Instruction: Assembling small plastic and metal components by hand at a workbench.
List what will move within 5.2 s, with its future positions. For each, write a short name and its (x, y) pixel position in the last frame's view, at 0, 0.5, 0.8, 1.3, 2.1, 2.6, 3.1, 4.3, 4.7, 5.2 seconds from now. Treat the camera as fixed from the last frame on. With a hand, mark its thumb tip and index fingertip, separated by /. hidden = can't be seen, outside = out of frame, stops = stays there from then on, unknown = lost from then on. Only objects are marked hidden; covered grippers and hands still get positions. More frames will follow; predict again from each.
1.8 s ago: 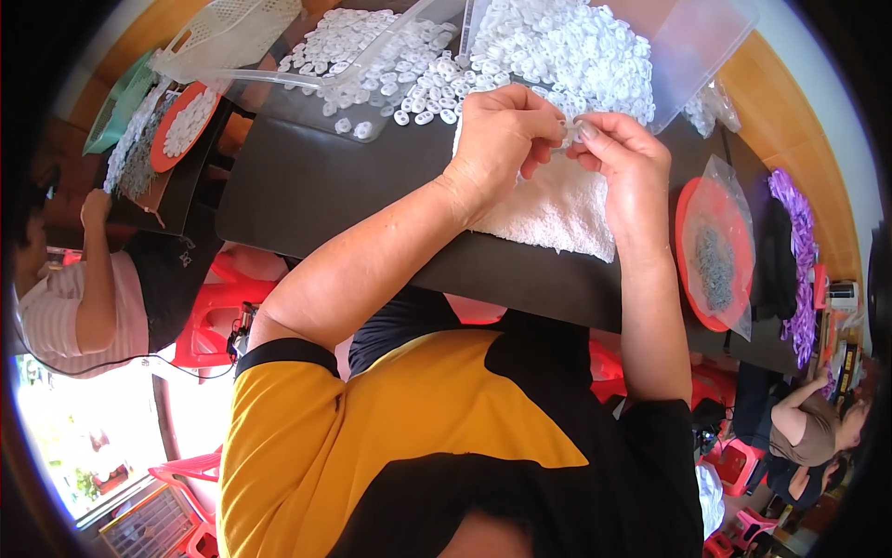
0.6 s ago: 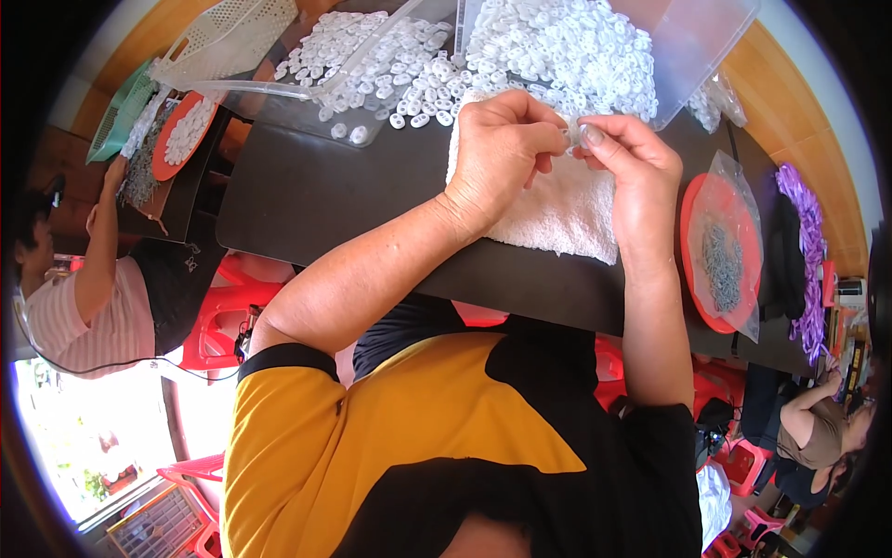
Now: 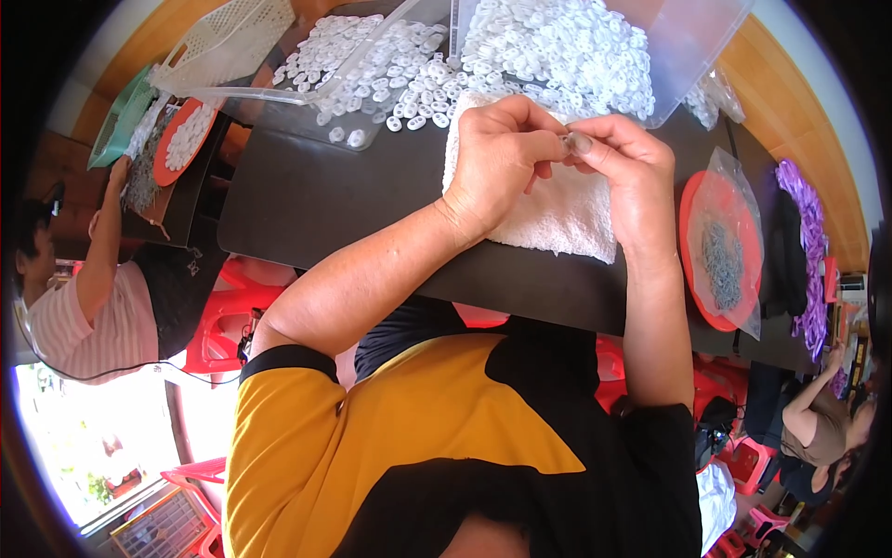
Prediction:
small white plastic cord-lock piece: (567, 138) (587, 157) (585, 162) (580, 163) (577, 157) (526, 129) hidden (581, 139) (585, 142) (585, 150)
left hand: (562, 144)/(558, 140) (594, 181)/(588, 151) (596, 195)/(586, 160) (594, 187)/(571, 162) (599, 186)/(589, 151) (516, 76)/(558, 106) (536, 74)/(583, 113) (577, 153)/(575, 132) (588, 169)/(578, 140) (587, 170)/(580, 143)
right hand: (582, 136)/(573, 132) (599, 145)/(589, 116) (598, 145)/(586, 127) (587, 146)/(584, 171) (597, 132)/(583, 157) (577, 139)/(583, 147) (563, 156)/(564, 149) (599, 138)/(596, 121) (606, 137)/(605, 122) (600, 135)/(592, 144)

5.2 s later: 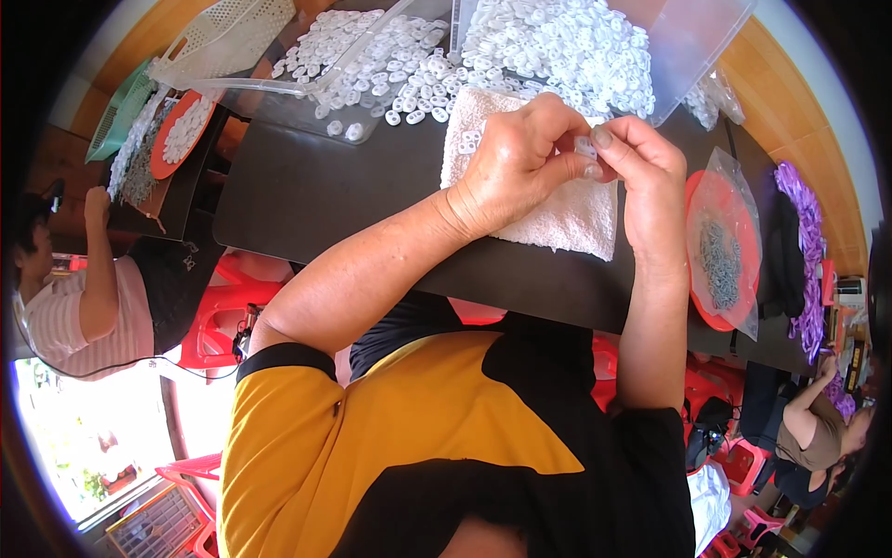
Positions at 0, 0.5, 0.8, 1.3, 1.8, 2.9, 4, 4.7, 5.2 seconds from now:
left hand: (586, 166)/(580, 139) (573, 151)/(575, 143) (551, 161)/(552, 154) (549, 163)/(551, 155) (545, 163)/(550, 161) (579, 170)/(575, 153) (411, 3)/outside (510, 137)/(508, 131) (526, 148)/(522, 139)
right hand: (601, 132)/(592, 140) (588, 150)/(589, 150) (577, 166)/(569, 157) (571, 171)/(567, 165) (568, 172)/(557, 164) (595, 149)/(586, 157) (632, 124)/(621, 147) (587, 134)/(595, 149) (583, 134)/(588, 146)

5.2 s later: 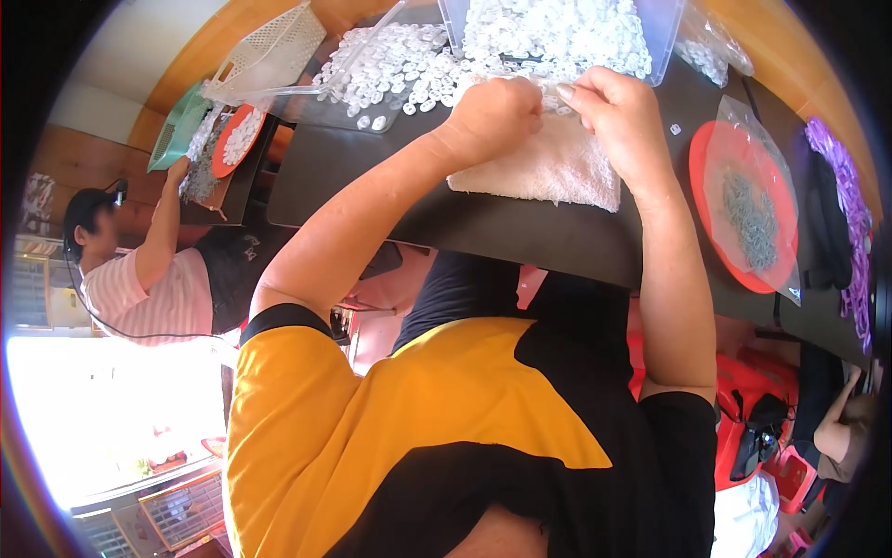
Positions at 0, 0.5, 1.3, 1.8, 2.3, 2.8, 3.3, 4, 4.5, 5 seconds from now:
left hand: (531, 120)/(526, 113) (538, 67)/(537, 90) (509, 125)/(504, 119) (536, 89)/(540, 89) (542, 98)/(544, 95) (543, 105)/(544, 104) stops
right hand: (570, 95)/(579, 105) (555, 83)/(549, 73) (561, 92)/(565, 97) (557, 91)/(554, 98) (561, 89)/(555, 99) (557, 97)/(554, 106) (556, 98)/(551, 105) (553, 102)/(552, 109) (558, 97)/(552, 101) (567, 109)/(559, 101)

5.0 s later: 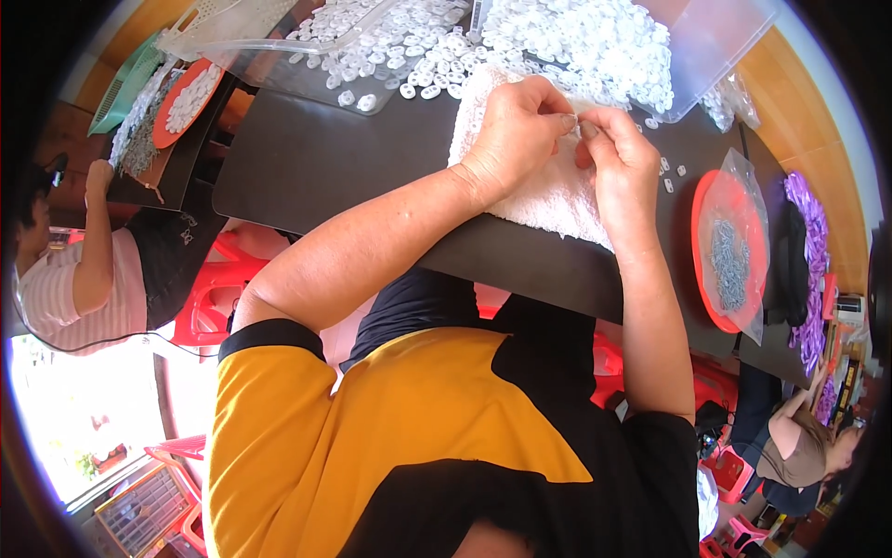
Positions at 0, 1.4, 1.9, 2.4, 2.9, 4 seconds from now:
left hand: (572, 121)/(566, 119) (568, 115)/(567, 114) (564, 109)/(563, 108) (564, 102)/(563, 101) stops
right hand: (590, 132)/(583, 122) (603, 52)/(619, 33) (619, 29)/(615, 22) (624, 134)/(617, 119) (603, 158)/(602, 146) (612, 145)/(606, 137)

